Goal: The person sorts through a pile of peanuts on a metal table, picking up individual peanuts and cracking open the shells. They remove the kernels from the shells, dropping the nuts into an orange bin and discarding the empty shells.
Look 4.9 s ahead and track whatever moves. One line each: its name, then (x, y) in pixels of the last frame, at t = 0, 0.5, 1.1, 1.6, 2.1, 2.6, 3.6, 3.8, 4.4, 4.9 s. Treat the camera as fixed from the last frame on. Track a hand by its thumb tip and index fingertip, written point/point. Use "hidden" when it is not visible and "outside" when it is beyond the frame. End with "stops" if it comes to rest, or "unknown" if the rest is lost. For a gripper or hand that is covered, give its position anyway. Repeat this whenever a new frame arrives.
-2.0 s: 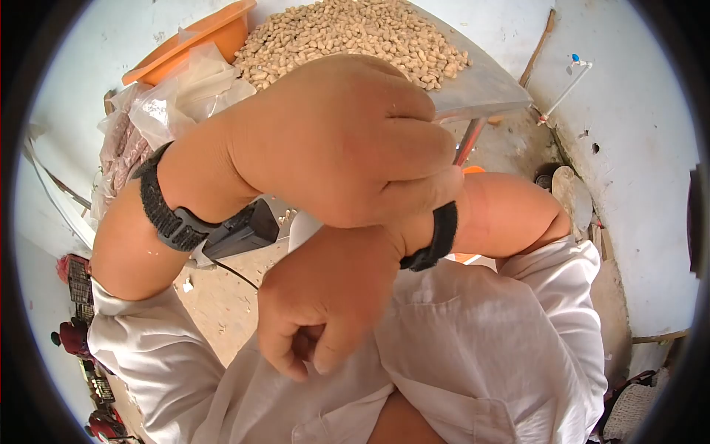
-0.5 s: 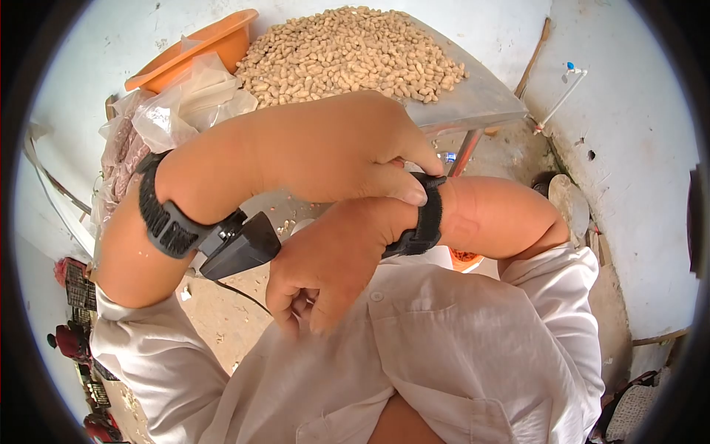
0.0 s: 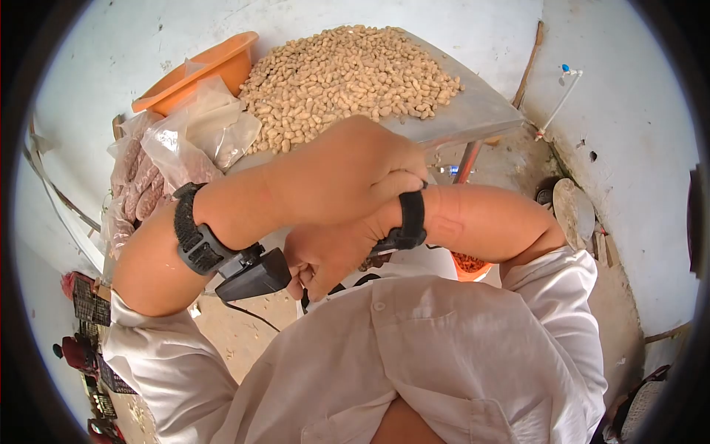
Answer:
left hand: (411, 185)/(409, 179) (400, 167)/(397, 161) (381, 248)/(388, 226) (349, 243)/(393, 198) (298, 132)/(319, 126) (312, 181)/(332, 172) (140, 103)/(149, 109) (157, 89)/(153, 97) (168, 123)/(163, 128) (235, 138)/(236, 122)
right hand: (320, 296)/(313, 293) (313, 295)/(304, 291) (319, 301)/(311, 299) (320, 285)/(311, 281) (348, 230)/(342, 229) (357, 173)/(346, 181) (444, 94)/(441, 90) (436, 98)/(433, 93) (437, 102)/(432, 100) (430, 103)/(432, 98)

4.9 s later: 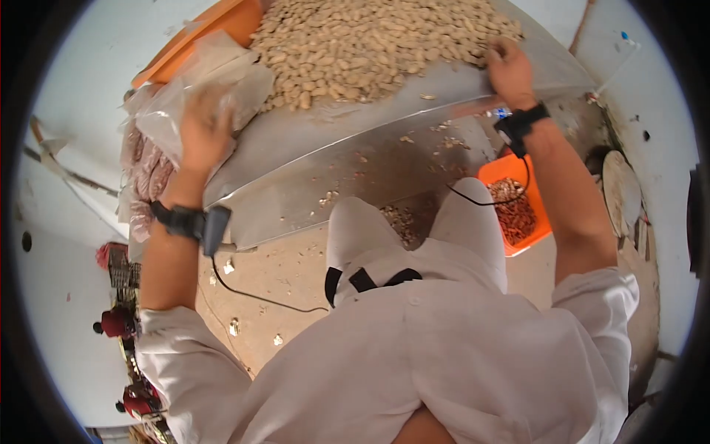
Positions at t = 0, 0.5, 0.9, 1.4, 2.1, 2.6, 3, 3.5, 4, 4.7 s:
left hand: (230, 103)/(230, 83) (257, 121)/(247, 96) (248, 124)/(240, 103) (252, 124)/(248, 111) (254, 124)/(249, 121) (253, 124)/(250, 123) (254, 126)/(251, 128) stops
right hand: (491, 49)/(493, 43) (482, 45)/(492, 38) (472, 47)/(487, 41) (471, 50)/(486, 44) (471, 50)/(486, 40) (474, 51)/(485, 45) stops

